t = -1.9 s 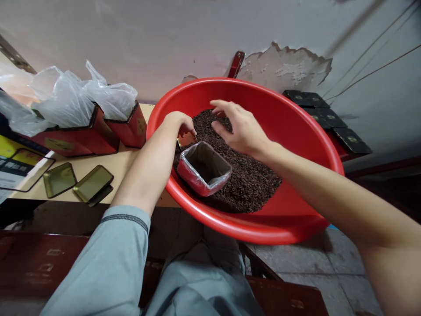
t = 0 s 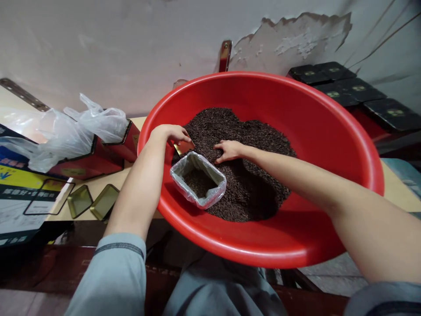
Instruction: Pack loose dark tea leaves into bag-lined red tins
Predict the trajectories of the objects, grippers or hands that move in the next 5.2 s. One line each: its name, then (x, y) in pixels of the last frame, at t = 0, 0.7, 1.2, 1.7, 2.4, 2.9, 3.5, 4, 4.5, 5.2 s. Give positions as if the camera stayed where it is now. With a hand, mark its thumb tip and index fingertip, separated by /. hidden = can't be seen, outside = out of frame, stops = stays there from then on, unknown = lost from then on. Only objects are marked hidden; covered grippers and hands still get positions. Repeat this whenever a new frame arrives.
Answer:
right hand: (214, 163)/(212, 148) (214, 169)/(212, 153) (220, 155)/(217, 143) (196, 181)/(183, 167) (190, 190)/(197, 189) (195, 172)/(184, 180) (222, 172)/(225, 152) (224, 183)/(222, 158) unknown

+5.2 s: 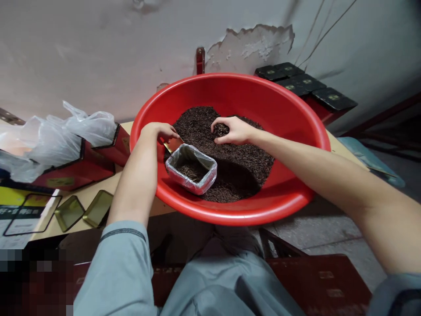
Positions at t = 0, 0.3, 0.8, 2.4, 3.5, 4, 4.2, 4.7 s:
right hand: (217, 142)/(212, 134) (198, 157)/(191, 146) (182, 169)/(174, 160) (201, 154)/(182, 133) (236, 178)/(220, 166) (207, 149)/(207, 130) (196, 158)/(187, 141) (191, 167)/(189, 170)

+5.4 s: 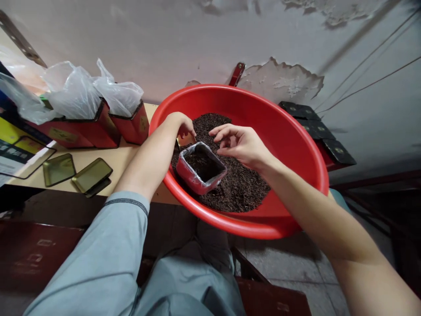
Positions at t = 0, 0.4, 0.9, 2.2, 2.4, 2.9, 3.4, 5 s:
right hand: (214, 151)/(216, 142) (218, 154)/(214, 148) (214, 172)/(209, 162) (218, 161)/(216, 149) (218, 144)/(219, 131) (211, 149)/(214, 133) (234, 121)/(213, 132) (235, 164)/(232, 151)

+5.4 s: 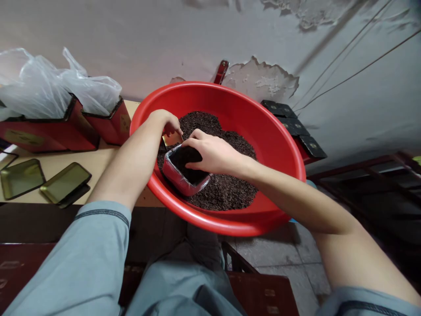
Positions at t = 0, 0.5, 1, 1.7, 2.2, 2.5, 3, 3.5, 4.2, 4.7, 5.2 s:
red tin lined with a plastic bag: (185, 172) (185, 172) (185, 172) (185, 172) (185, 172) (185, 172) (185, 172) (185, 172) (188, 160) (210, 134) (225, 130)
small gold metal scoop: (172, 139) (171, 139) (171, 138) (172, 139) (174, 139) (175, 138) (175, 139) (178, 138) (176, 139) (175, 138) (183, 136)
left hand: (186, 139)/(182, 133) (187, 139)/(182, 134) (186, 139)/(182, 133) (183, 138)/(181, 135) (182, 138)/(179, 136) (182, 137)/(179, 136) (182, 138)/(179, 136) (183, 138)/(180, 136) (189, 141)/(186, 136) (185, 141)/(187, 137) (210, 167)/(210, 163)
right hand: (190, 165)/(182, 149) (185, 196)/(174, 165) (179, 199)/(170, 165) (176, 201)/(174, 162) (170, 192)/(163, 158) (172, 191)/(168, 161) (183, 196)/(172, 161) (184, 201)/(175, 160) (190, 169)/(199, 137) (208, 149)/(222, 121) (223, 133)/(240, 116)

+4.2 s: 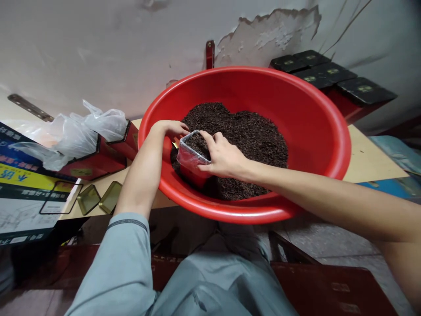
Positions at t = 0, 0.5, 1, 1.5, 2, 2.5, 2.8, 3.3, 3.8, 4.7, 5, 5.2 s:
red tin lined with a plastic bag: (195, 158) (206, 126) (227, 116) (231, 113) (236, 102) (240, 102) (230, 116) (229, 121) (231, 121) stops
small gold metal scoop: (176, 142) (177, 141) (194, 147) stops
left hand: (193, 139)/(192, 134) (191, 140)/(193, 135) (221, 158)/(222, 153) (219, 157)/(217, 156) (212, 157)/(211, 155) (214, 161)/(209, 160) (210, 156)/(209, 145) (209, 165)/(210, 144) (210, 169)/(211, 148) (209, 161)/(209, 153) (209, 148)/(213, 140) (209, 142)/(214, 138)
right hand: (198, 165)/(200, 133) (208, 142)/(215, 109) (224, 119)/(238, 95) (226, 121)/(238, 95) (243, 102)/(269, 75) (240, 106)/(263, 78) (228, 122)/(240, 103) (229, 126)/(237, 105) (235, 132)/(234, 104) (235, 134)/(231, 104) (234, 114)/(239, 91) (248, 90)/(252, 82)

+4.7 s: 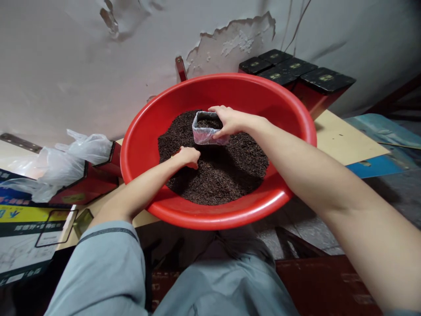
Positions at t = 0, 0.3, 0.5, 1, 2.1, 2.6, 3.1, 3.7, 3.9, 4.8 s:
left hand: (196, 169)/(196, 160) (192, 156)/(196, 148) (189, 152)/(194, 147) (208, 120)/(216, 116) (210, 186)/(221, 178) (205, 119)/(213, 106) (210, 123)/(216, 114) (205, 138)/(211, 119) (204, 136)/(207, 119) (203, 141)/(207, 120)
right hand: (214, 140)/(205, 113) (207, 123)/(209, 100) (215, 99)/(220, 91) (219, 99)/(221, 104) (223, 101)/(229, 105) (224, 104)/(229, 106) (224, 104)/(228, 105) (213, 114)/(215, 114) (212, 123)/(215, 119) (209, 122)/(215, 123)

